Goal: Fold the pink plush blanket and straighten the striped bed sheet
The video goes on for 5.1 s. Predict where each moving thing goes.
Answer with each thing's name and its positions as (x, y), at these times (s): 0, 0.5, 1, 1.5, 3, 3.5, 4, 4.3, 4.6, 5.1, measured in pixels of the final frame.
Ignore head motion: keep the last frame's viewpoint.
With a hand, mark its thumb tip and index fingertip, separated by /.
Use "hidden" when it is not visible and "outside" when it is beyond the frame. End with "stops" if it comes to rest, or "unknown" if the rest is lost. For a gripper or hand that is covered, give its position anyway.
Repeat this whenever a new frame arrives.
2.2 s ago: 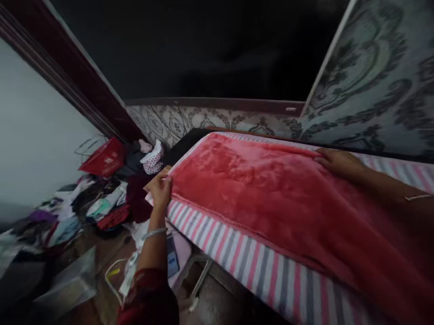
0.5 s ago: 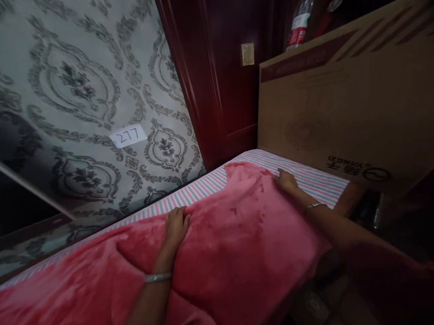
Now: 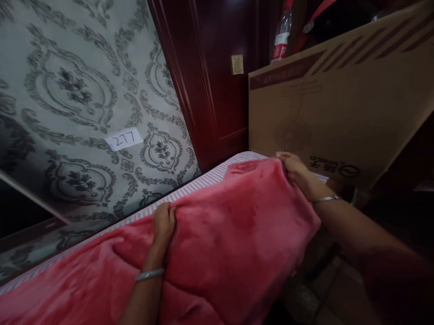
pink plush blanket: (173, 266) (136, 290) (162, 250) (174, 242) (149, 251) (154, 251) (156, 269) (162, 268) (162, 265) (154, 265)
left hand: (172, 207)/(173, 209) (119, 197)/(122, 200) (156, 179)/(155, 177) (203, 254)/(210, 239) (180, 267)/(172, 248) (159, 295)/(173, 274) outside (144, 254)/(136, 242) (151, 237)/(153, 236) (138, 281)/(141, 268)
right hand: (275, 155)/(272, 154) (359, 113)/(357, 88) (268, 137)/(265, 127) (288, 184)/(285, 187) (290, 186)/(291, 183) (305, 184)/(305, 176) unknown

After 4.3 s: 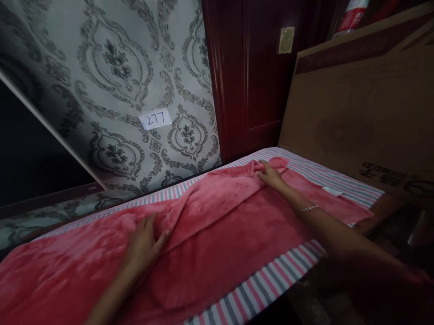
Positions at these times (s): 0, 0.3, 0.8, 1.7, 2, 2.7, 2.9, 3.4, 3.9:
pink plush blanket: (180, 244) (180, 241) (174, 239) (189, 218) (184, 223) (193, 224) (196, 224) (213, 204) (252, 202)
left hand: (166, 227)/(158, 215) (172, 214)/(173, 213) (160, 250)/(163, 239) (181, 262)/(192, 249) unknown
right hand: (258, 174)/(258, 163) (247, 164)/(247, 165) unknown

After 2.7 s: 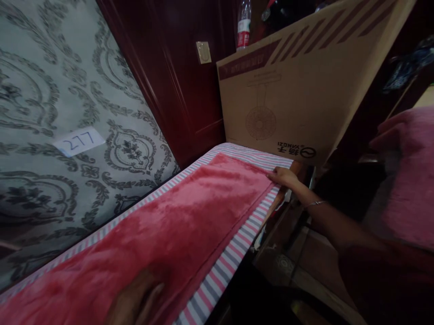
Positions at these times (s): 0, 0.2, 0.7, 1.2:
pink plush blanket: (149, 248) (161, 245) (174, 217) (211, 201)
left hand: (155, 289)/(162, 282) (182, 208)/(184, 211) (217, 160)/(213, 162) (220, 143)/(220, 144)
right hand: (267, 176)/(272, 175) (267, 175)/(270, 174) (266, 177)/(270, 177) (268, 160)/(270, 163)

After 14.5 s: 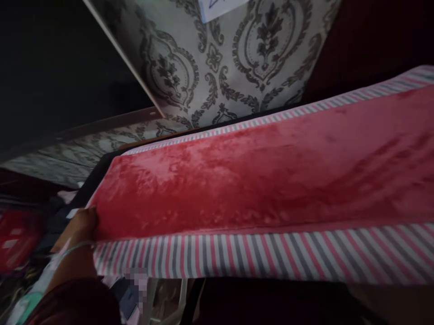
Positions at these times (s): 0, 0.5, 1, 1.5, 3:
pink plush blanket: (264, 179) (219, 176) (243, 178) (243, 172) (231, 179)

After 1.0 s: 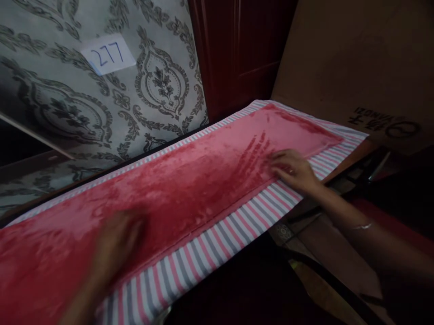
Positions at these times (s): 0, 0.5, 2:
left hand: (141, 221)/(146, 216) (203, 216)/(213, 208) (115, 253)/(122, 233)
right hand: (274, 167)/(270, 167) (254, 185)/(246, 185) (270, 162)/(264, 158)

